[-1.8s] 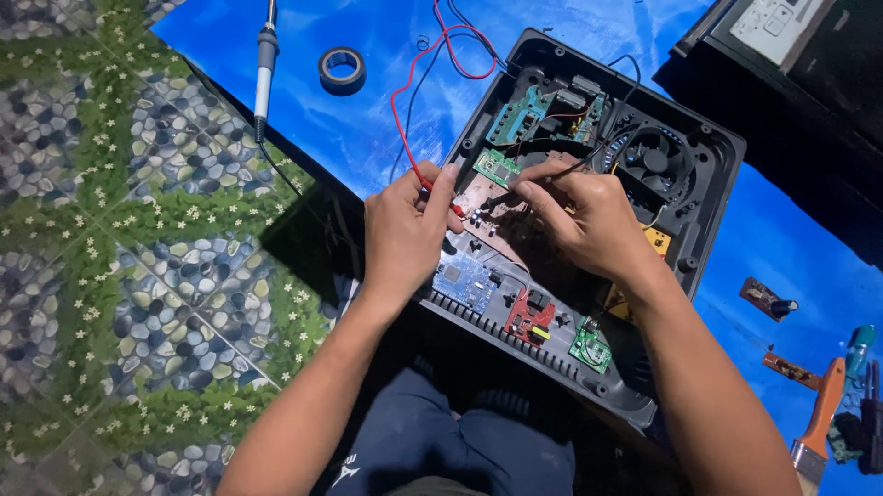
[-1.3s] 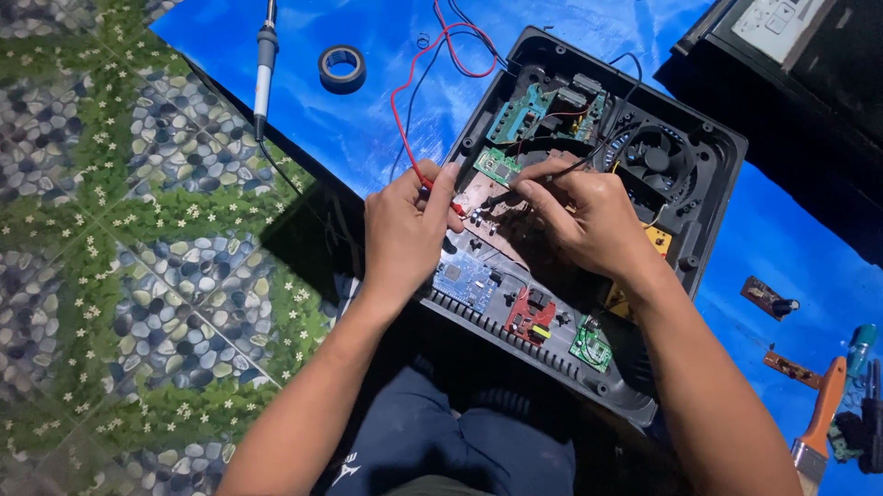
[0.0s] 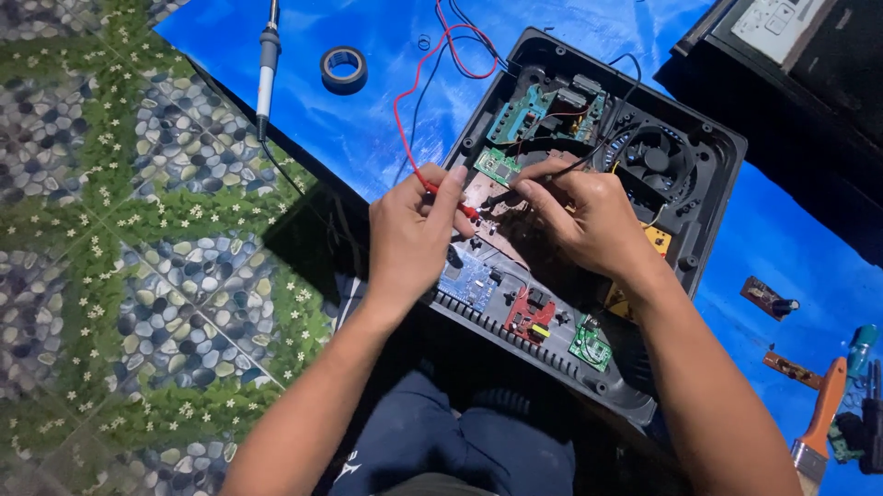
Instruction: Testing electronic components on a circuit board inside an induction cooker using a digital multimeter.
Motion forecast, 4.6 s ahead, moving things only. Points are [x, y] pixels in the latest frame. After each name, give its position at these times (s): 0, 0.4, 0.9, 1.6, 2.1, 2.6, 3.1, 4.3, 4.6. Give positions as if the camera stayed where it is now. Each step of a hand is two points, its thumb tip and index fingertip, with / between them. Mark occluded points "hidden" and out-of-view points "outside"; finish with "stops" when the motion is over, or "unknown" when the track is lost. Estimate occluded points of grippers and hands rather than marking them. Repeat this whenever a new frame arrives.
left hand: [461, 172]/[466, 209] [472, 178]/[473, 212] [472, 181]/[471, 213] [471, 182]/[473, 217] [476, 183]/[474, 217] stops
right hand: [520, 186]/[539, 214] [520, 187]/[535, 215] [529, 185]/[548, 217] [529, 187]/[550, 218] [528, 186]/[548, 218] [532, 187]/[541, 209] [531, 187]/[551, 216] [533, 184]/[549, 212] [537, 181]/[554, 212]

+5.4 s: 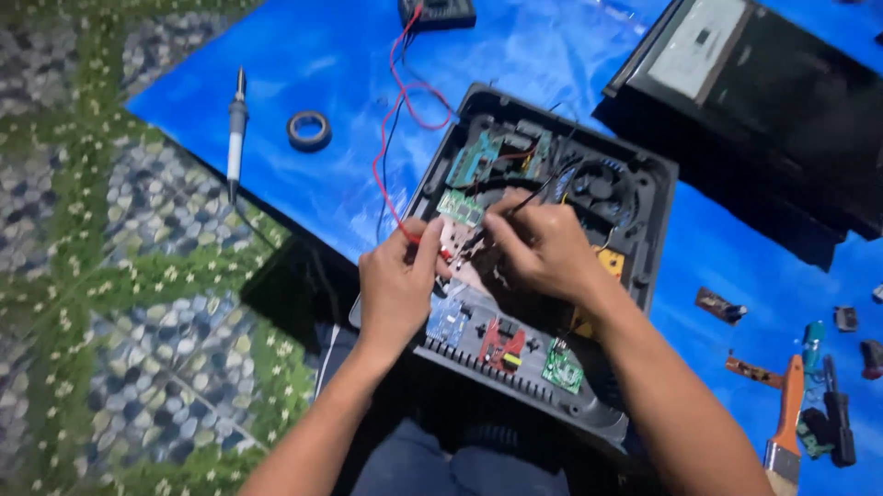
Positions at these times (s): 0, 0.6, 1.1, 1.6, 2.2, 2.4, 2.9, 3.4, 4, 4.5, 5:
right hand: [485, 222]/[515, 245] [486, 226]/[507, 244] [487, 225]/[505, 244] [485, 225]/[510, 243] [492, 222]/[495, 224] stops

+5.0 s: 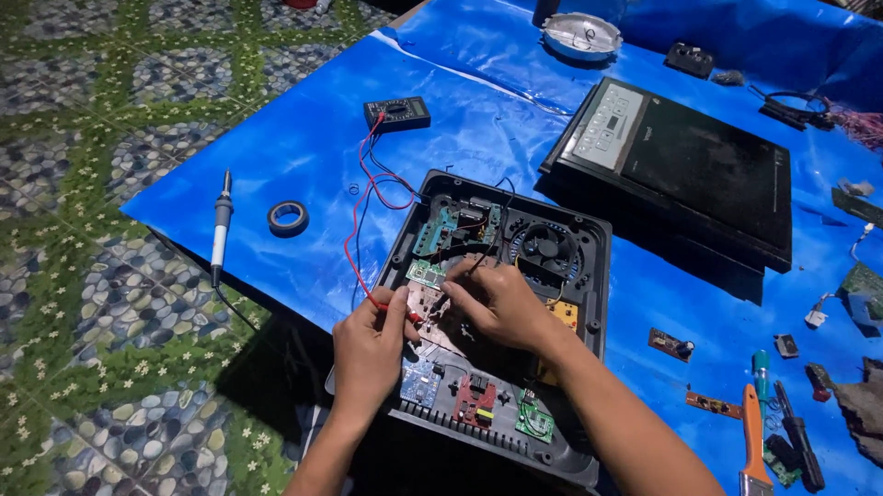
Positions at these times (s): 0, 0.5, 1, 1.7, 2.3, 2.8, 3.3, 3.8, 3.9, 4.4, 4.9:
right hand: [449, 289]/[451, 289] [448, 290]/[450, 291] [448, 289]/[452, 291] [446, 292]/[448, 291] [443, 289]/[458, 304] [442, 289]/[465, 305] [442, 287]/[473, 305] [440, 286]/[468, 307] stops

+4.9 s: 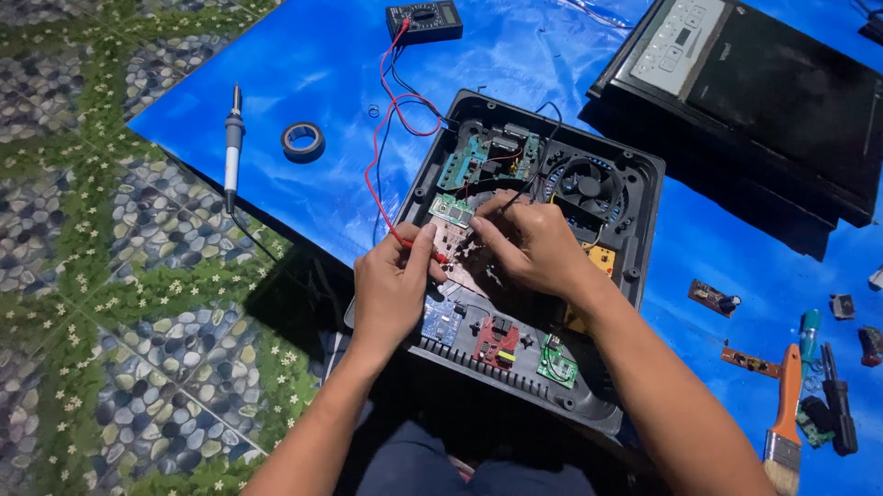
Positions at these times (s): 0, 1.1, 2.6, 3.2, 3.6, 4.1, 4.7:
black multimeter probe: [473, 229] [477, 230] [475, 234] [473, 234] [473, 236] [479, 234] [479, 245]

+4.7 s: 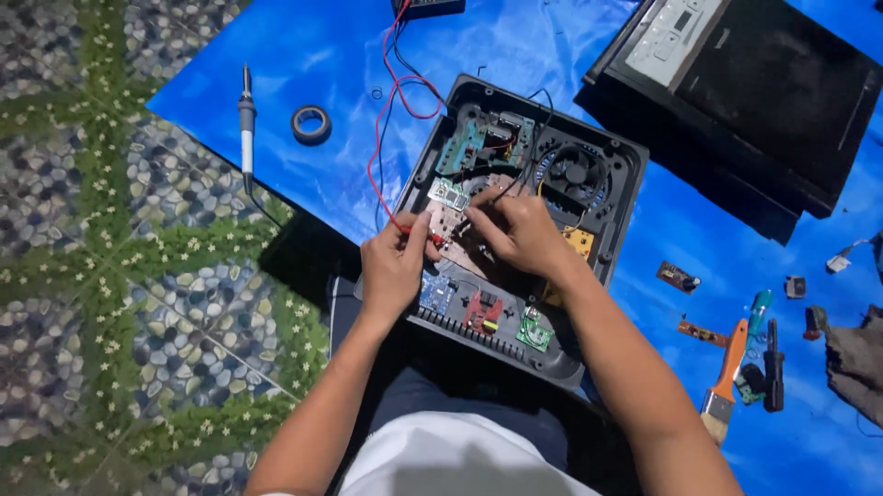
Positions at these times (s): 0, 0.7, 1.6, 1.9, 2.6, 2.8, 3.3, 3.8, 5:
red multimeter probe: [433, 237] [433, 236] [434, 239] [434, 239] [434, 239] [434, 239] [434, 239] [432, 245] [453, 251]
black multimeter probe: [470, 219] [474, 215] [473, 217] [472, 216] [471, 218] [471, 218] [471, 218] [470, 218] [500, 208]
left hand: [427, 215]/[435, 239] [426, 214]/[433, 240] [427, 216]/[434, 243] [426, 216]/[434, 242] [426, 217]/[433, 243] [426, 216]/[434, 241] [427, 217]/[434, 240] [427, 223]/[436, 247] [449, 231]/[456, 256]
right hand: [470, 212]/[491, 227] [473, 210]/[492, 227] [474, 213]/[490, 230] [472, 214]/[492, 230] [471, 214]/[489, 230] [473, 214]/[487, 228] [473, 215]/[488, 229] [470, 214]/[491, 229] [485, 220]/[507, 238]

